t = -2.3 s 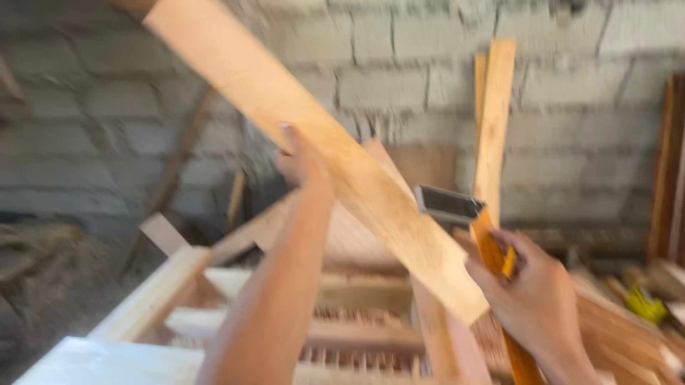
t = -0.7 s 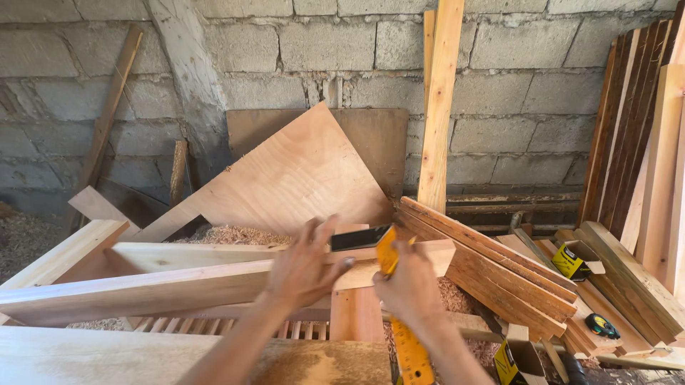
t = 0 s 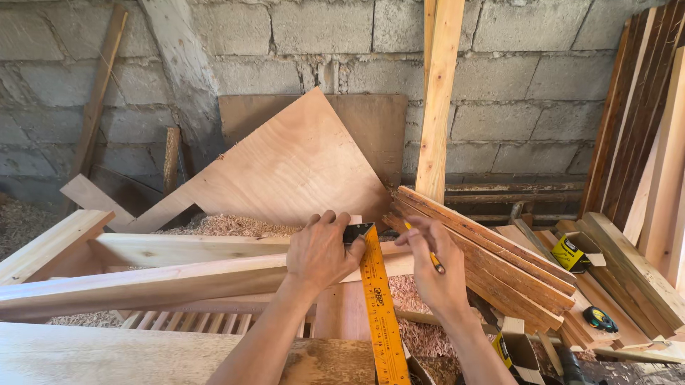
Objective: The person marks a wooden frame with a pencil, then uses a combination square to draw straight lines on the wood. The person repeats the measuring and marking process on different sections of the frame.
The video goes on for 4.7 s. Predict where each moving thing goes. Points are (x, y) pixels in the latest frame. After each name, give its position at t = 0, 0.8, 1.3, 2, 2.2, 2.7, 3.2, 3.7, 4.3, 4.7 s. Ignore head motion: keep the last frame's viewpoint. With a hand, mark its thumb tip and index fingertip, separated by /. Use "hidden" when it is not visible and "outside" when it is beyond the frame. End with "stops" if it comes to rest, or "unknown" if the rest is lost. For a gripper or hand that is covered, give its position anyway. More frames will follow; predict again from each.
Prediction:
yellow pencil: (424, 247) (417, 247) (412, 247) (412, 244) (411, 245) (411, 245) (409, 243) (409, 242) (411, 244) (423, 248)
right hand: (414, 233)/(406, 223) (396, 242)/(396, 245) (394, 242)/(394, 245) (394, 239)/(395, 243) (394, 239)/(394, 243) (393, 239)/(393, 243) (390, 239)/(392, 242) (389, 237)/(391, 242) (390, 241)/(390, 242) (401, 236)/(398, 241)

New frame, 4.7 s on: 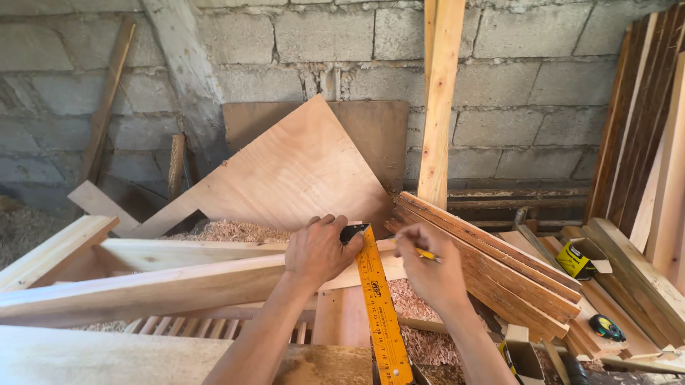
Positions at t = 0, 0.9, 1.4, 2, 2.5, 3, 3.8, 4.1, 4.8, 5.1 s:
pale wooden plank: (209, 286) (245, 275) (237, 272) (234, 273) (250, 117) (223, 149) (228, 237) (220, 248) stops
pale wooden plank with a darker end: (177, 361) (177, 361) (177, 361) (177, 361) (177, 361) (177, 361) (177, 361) (177, 361) outside outside
yellow try square with black handle: (376, 289) (393, 247) (417, 259) (440, 246) (368, 167) (263, 161) (258, 212) (298, 241) (371, 337) (352, 345)
yellow pencil: (423, 253) (404, 269) (426, 275) (448, 265) (394, 190) (287, 179) (272, 211) (308, 234) (387, 332) (377, 359)
left hand: (359, 234)/(339, 236) (352, 243)/(320, 220) (342, 248)/(313, 238) (304, 289)/(321, 227) (270, 69)/(212, 14) (206, 103)/(132, 109) (175, 210)/(129, 253) (177, 223)/(144, 248) outside/(250, 330) outside/(244, 330)
right hand: (401, 241)/(398, 246) (382, 266)/(405, 252) (403, 265)/(424, 256) (425, 256)/(453, 241) (356, 178)/(386, 163) (253, 177)/(273, 156) (243, 219)/(262, 199) (279, 241)/(295, 216) (352, 340)/(371, 314) (353, 363)/(352, 318)

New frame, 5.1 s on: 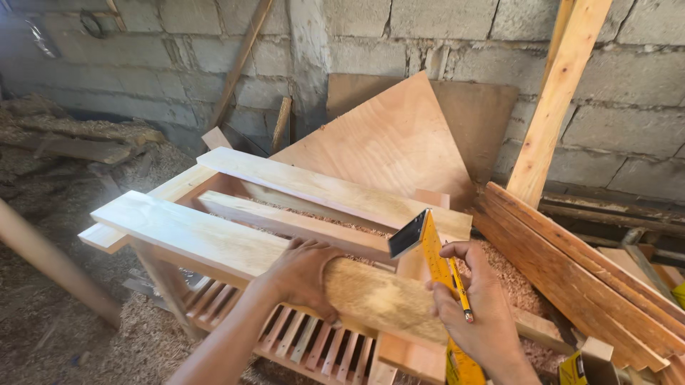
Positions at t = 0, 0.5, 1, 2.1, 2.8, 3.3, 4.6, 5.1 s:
pale wooden plank with a darker end: (257, 257) (244, 248) (248, 253) (255, 254) (266, 264) stops
yellow try square with black handle: (439, 273) (461, 278) (426, 289) (390, 283) (395, 295) (407, 309) (389, 287) (394, 295)
yellow pencil: (460, 289) (484, 323) (438, 337) (404, 322) (410, 337) (470, 339) (424, 276) (427, 267)
left hand: (331, 329)/(341, 250) (349, 314)/(345, 237) (377, 280)/(352, 246) (383, 266)/(389, 242) (379, 282)/(385, 261) (383, 293)/(374, 265) (379, 281)/(369, 262) (373, 264)/(373, 258)
right hand: (437, 287)/(443, 252) (454, 302)/(478, 285) (412, 321)/(436, 306) (386, 312)/(395, 292) (388, 328)/(398, 314) (437, 312)/(441, 303) (404, 276)/(401, 278) (407, 269)/(404, 271)

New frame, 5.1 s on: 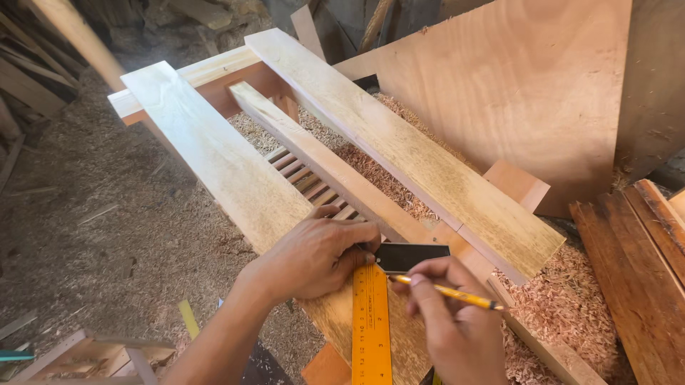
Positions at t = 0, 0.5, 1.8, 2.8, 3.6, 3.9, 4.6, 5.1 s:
yellow try square with black handle: (371, 315) (369, 297) (407, 267) (407, 269) (379, 331) (384, 345) (388, 361) (383, 339)
yellow pencil: (447, 292) (447, 309) hidden hidden (441, 278) (454, 308) (457, 306) (433, 285)
left hand: (365, 258)/(368, 251) (364, 259)/(364, 249) (384, 265)/(368, 269) (383, 268)/(371, 268) (380, 289)/(371, 255) stops

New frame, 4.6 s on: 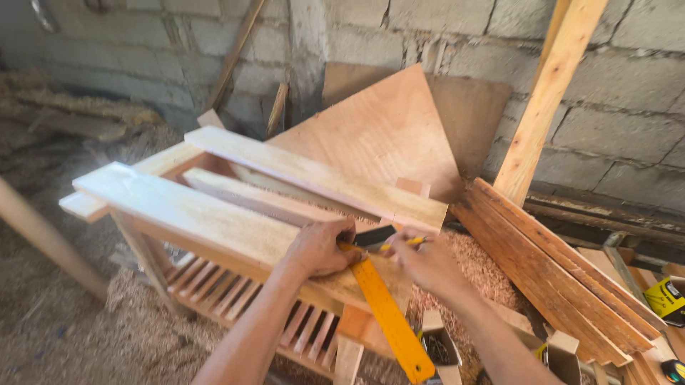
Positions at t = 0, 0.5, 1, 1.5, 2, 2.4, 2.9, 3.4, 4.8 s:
pale wooden plank with a darker end: (225, 230) (225, 230) (225, 230) (238, 227) (228, 233) (240, 229) (248, 230) (239, 169) (258, 228)
yellow try square with black handle: (380, 299) (372, 286) (370, 283) (401, 229) (382, 223) (371, 240) (290, 235) (249, 175) (379, 237)
yellow pencil: (405, 244) (388, 244) (444, 276) (426, 252) (415, 258) (400, 260) (324, 247) (281, 196) (399, 276)
left hand: (360, 256)/(346, 242) (360, 255)/(346, 240) (362, 256)/(344, 240) (341, 224)/(329, 241) (323, 228)/(324, 231) (339, 235)/(329, 241) (215, 222)/(180, 235) (188, 160)/(190, 155) (263, 264)/(316, 222)
right hand: (392, 244)/(388, 253) (377, 244)/(376, 252) (417, 278)/(418, 293) (403, 273)/(413, 238) (392, 278)/(403, 234) (377, 277)/(390, 232) (301, 266)/(308, 227) (250, 207)/(269, 172) (368, 275)/(400, 255)

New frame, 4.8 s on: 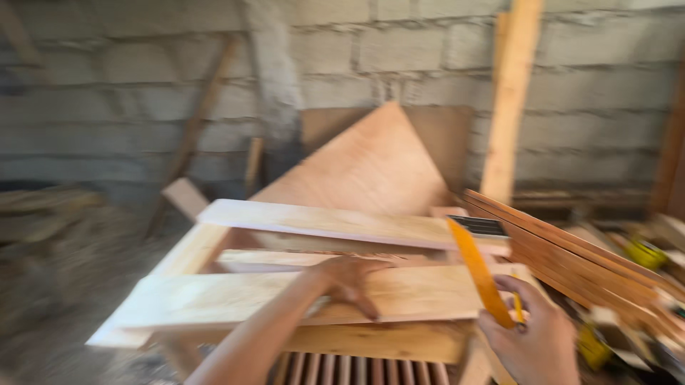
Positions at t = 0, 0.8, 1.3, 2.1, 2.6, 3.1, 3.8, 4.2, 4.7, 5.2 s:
pale wooden plank with a darker end: (321, 296) (337, 310) stops
yellow try square with black handle: (478, 273) (580, 271) (499, 260) (495, 286) (489, 282) (487, 285) (485, 289) (490, 284) stops
yellow pencil: (518, 305) outside (531, 317) (536, 337) (529, 345) (528, 349) (525, 354) (550, 326) (518, 296) (521, 293)
left hand: (387, 336)/(402, 274) (510, 267)/(494, 266) (482, 277)/(477, 277) (481, 336)/(480, 288) (478, 337)/(478, 294) stops
right hand: (487, 313)/(505, 284) outside/(680, 265) (505, 336)/(510, 302) (503, 350)/(510, 319) (495, 351)/(502, 319) (494, 356)/(504, 326) (493, 363)/(504, 336) (531, 321)/(519, 297) (511, 287)/(494, 299) (509, 290)/(504, 301)

